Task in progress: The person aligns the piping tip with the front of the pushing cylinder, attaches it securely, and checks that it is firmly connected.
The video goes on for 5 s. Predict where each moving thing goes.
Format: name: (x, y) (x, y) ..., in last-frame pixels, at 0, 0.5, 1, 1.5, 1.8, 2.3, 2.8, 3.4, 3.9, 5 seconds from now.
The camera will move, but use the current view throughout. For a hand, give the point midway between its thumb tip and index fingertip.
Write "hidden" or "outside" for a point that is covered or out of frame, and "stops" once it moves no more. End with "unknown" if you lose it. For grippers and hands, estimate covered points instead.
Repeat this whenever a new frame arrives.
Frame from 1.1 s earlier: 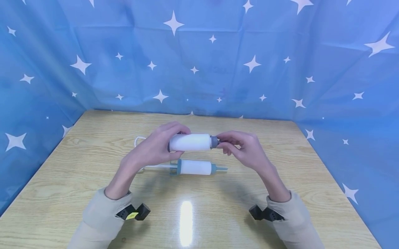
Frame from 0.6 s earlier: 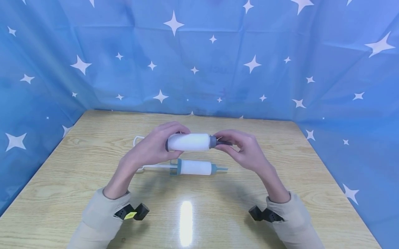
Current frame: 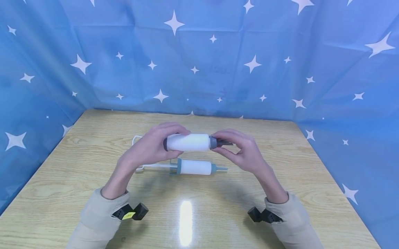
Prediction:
white piping cylinder with dark gray collar: (186, 142) (188, 143) (189, 143) (189, 144) (190, 144) (189, 144) (190, 143) (192, 148) (190, 143) (195, 137)
dark gray piping tip: (218, 142) (219, 142) (219, 143) (218, 143) (218, 143) (219, 144) (220, 142) (220, 149) (221, 142) (225, 135)
left hand: (191, 145) (192, 145) (192, 145) (193, 145) (193, 145) (193, 146) (193, 145) (195, 147) (194, 144) (195, 138)
right hand: (218, 144) (220, 144) (220, 143) (219, 144) (220, 141) (219, 145) (220, 143) (221, 143) (219, 143) (225, 136)

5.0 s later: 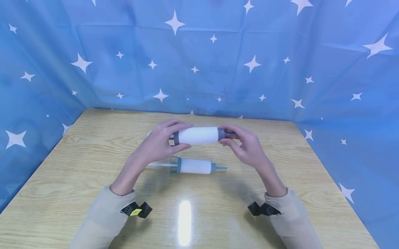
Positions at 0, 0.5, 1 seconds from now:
dark gray piping tip: (225, 134) (222, 132) (217, 136)
right hand: (225, 135) (223, 133) (216, 137)

